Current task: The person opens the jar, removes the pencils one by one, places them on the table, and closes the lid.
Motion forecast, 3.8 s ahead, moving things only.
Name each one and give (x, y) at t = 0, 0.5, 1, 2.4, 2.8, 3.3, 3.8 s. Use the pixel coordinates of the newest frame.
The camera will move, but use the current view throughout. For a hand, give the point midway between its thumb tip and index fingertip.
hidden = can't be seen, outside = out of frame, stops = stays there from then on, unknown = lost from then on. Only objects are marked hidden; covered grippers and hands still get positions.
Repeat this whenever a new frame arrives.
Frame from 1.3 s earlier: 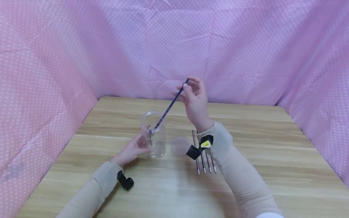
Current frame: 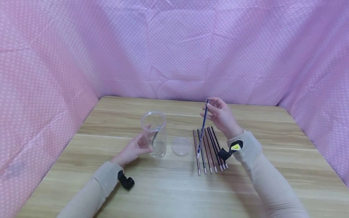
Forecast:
dark blue pencil: (203, 129) (219, 140) (229, 141) (226, 146) (226, 146) (226, 147) (226, 143)
right hand: (207, 102) (215, 114) (220, 122) (215, 128) (215, 129) (216, 127) (209, 123)

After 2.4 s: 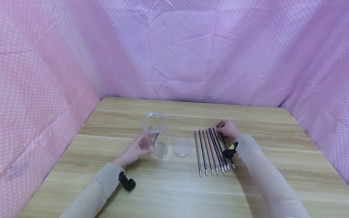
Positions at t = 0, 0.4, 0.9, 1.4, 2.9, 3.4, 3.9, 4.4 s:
right hand: (216, 129) (216, 129) (217, 128) (210, 124) (167, 128) (163, 132) (160, 136) (160, 137)

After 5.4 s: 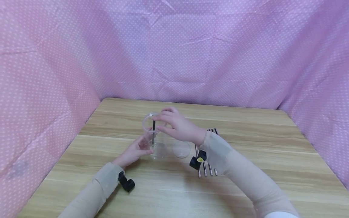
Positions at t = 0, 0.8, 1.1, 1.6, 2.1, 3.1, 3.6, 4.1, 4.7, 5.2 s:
black pencil: (153, 137) (152, 137) (153, 138) (152, 140) (151, 126) (168, 102) (180, 119) (208, 141) (230, 143) (235, 144)
right hand: (152, 124) (147, 119) (147, 122) (147, 125) (149, 109) (181, 76) (185, 92) (201, 115) (221, 121) (227, 123)

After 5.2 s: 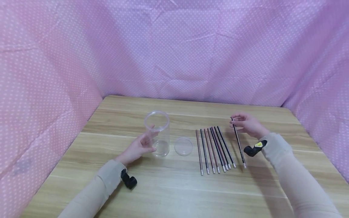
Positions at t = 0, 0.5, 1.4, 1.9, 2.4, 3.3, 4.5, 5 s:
black pencil: (239, 143) (236, 143) (233, 145) stops
right hand: (231, 122) (229, 123) (222, 127) (221, 128) (221, 129) (213, 127) (178, 147) (178, 153)

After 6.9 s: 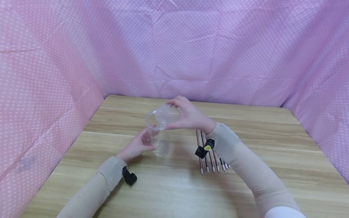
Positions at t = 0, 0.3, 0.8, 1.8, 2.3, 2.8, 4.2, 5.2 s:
clear round plastic lid: (167, 115) (162, 119) (157, 119) (157, 118) (157, 118) (157, 118) (156, 117) (158, 121)
right hand: (164, 117) (158, 120) (153, 121) (153, 119) (158, 113) (157, 115) (158, 116) (160, 117)

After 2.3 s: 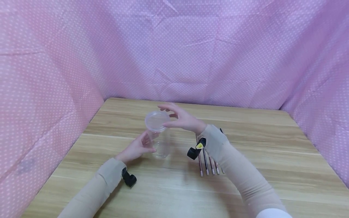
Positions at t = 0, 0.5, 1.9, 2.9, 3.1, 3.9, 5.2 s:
right hand: (159, 116) (158, 118) (158, 118) (161, 120) (161, 120) (158, 124) (162, 121)

